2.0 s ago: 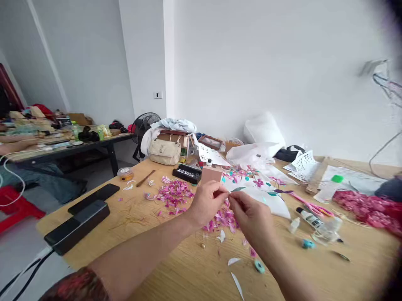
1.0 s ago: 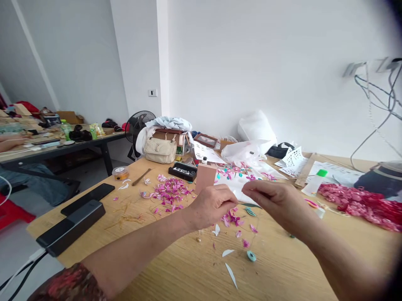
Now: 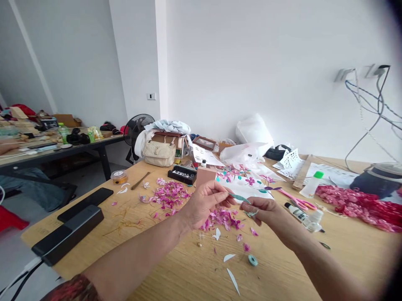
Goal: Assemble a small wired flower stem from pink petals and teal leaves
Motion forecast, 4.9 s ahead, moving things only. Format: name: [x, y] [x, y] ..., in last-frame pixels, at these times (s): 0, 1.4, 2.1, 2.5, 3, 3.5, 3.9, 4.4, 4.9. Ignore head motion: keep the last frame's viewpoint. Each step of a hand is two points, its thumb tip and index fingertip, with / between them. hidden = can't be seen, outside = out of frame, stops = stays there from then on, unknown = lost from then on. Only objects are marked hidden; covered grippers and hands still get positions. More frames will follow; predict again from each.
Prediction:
teal thread-wrapped leaf on wire: [239, 198] [240, 187] [244, 183] [246, 181] [232, 176] [225, 169] stops
left hand: [230, 193]/[225, 196] [238, 186]/[235, 188] [257, 191]/[248, 191] [257, 191]/[247, 192] [244, 183]/[239, 185] [237, 175]/[231, 178] [235, 171]/[230, 175] [236, 175]/[230, 177] [234, 173]/[228, 175]
right hand: [241, 204]/[246, 215] [239, 179]/[242, 185] [244, 180]/[248, 190] [242, 182]/[248, 192] [244, 180]/[248, 186] [246, 184]/[240, 186] [237, 185]/[234, 190] [241, 182]/[240, 188] [237, 185]/[235, 193]

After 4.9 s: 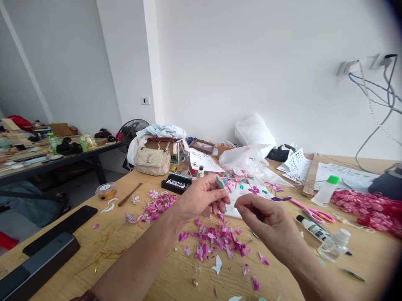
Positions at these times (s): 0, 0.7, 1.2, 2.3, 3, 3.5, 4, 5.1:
teal thread-wrapped leaf on wire: [220, 183] [221, 183] [224, 186] [226, 188] [229, 190] [237, 190] [234, 191] [231, 185]
left hand: [233, 191]/[225, 193] [236, 191]/[228, 195] [236, 196]/[230, 202] [232, 194]/[233, 194] [246, 199]/[236, 202] [248, 199]/[238, 206] [245, 200]/[234, 207] [240, 194]/[232, 199]
right hand: [237, 207]/[236, 217] [238, 207]/[235, 216] [240, 206]/[240, 214] [237, 208]/[231, 219] [250, 200]/[247, 206] [252, 197]/[250, 204] [253, 197]/[250, 204] [242, 200]/[241, 198]

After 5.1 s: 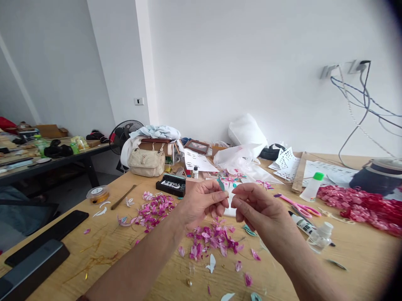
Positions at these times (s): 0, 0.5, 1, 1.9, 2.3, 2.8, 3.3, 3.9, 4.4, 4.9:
teal thread-wrapped leaf on wire: [221, 184] [217, 184] [215, 184] [215, 183] [215, 182] [216, 184] [211, 179] stops
left hand: [229, 193]/[223, 198] [229, 191]/[223, 196] [228, 191]/[223, 196] [227, 187]/[221, 193] [226, 186]/[222, 193] [228, 189]/[222, 196] [222, 183]/[218, 188] [226, 186]/[222, 191] stops
right hand: [231, 199]/[232, 196] [236, 200]/[225, 201] [227, 202]/[220, 204] [230, 201]/[225, 205] [226, 204]/[225, 214] [236, 201]/[230, 199] [229, 201]/[231, 203] [230, 200]/[229, 207] [228, 202]/[225, 203] [229, 200]/[225, 202]

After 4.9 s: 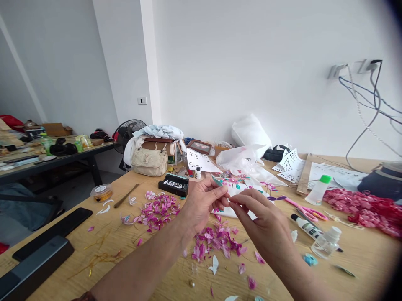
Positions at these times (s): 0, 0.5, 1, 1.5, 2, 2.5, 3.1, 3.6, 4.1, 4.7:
teal thread-wrapped leaf on wire: [217, 181] [220, 183] [215, 179] [213, 179] [223, 188] [224, 189] [225, 189] [227, 190] [232, 194] [230, 194]
left hand: [229, 185]/[226, 193] [231, 187]/[228, 195] [224, 183]/[219, 190] [220, 181]/[215, 189] [230, 191]/[226, 197] [233, 192]/[227, 197] [236, 193]/[233, 200] [234, 195]/[228, 201] [242, 202]/[231, 209] [242, 201]/[231, 206]
right hand: [234, 201]/[230, 203] [239, 196]/[240, 206] [223, 198]/[227, 208] [224, 200]/[222, 204] [235, 193]/[233, 200] [233, 201]/[233, 208] [226, 202]/[230, 220] [239, 205]/[241, 216] [246, 197]/[245, 203] [255, 200]/[244, 183]

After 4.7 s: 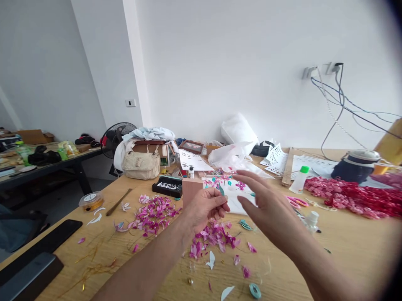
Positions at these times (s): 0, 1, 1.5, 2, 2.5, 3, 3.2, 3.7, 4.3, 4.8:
teal thread-wrapped leaf on wire: [221, 191] [228, 198] [237, 210] [243, 212] [236, 211] [230, 211] [235, 213] [227, 213] [224, 204] [227, 208]
left hand: [232, 196]/[222, 202] [242, 203]/[234, 207] [247, 207]/[244, 212] [244, 212]/[245, 218] [233, 211]/[235, 212] [234, 216]/[234, 216] [233, 218]/[230, 218] [222, 200]/[229, 198] [230, 211]/[237, 204] [235, 211]/[236, 212]
right hand: [244, 195]/[233, 179] [236, 205]/[240, 211] [247, 210]/[252, 219] [248, 210]/[250, 219] [237, 205]/[239, 213] [239, 203]/[240, 212] [240, 203]/[240, 212] [235, 204]/[236, 213] stops

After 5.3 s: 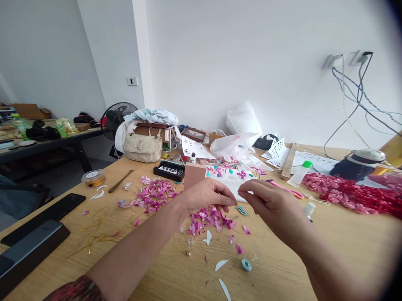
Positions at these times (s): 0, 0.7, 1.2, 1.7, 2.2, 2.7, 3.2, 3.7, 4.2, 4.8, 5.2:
left hand: [237, 205]/[238, 206] [249, 208]/[251, 194] [237, 184]/[233, 186] [237, 182]/[231, 186] [240, 184]/[235, 188] [238, 179]/[236, 185] [240, 185]/[238, 189] [241, 192]/[243, 196] [240, 192]/[244, 194] [235, 183]/[232, 185] [240, 187]/[235, 189]
right hand: [245, 193]/[241, 201] [237, 189]/[239, 195] [260, 179]/[256, 177] [235, 191]/[230, 180] [230, 190]/[232, 201] [251, 190]/[248, 183] [256, 188]/[252, 195] [253, 190]/[247, 195] [255, 188]/[253, 196] [251, 193]/[244, 189] [254, 193]/[241, 196]

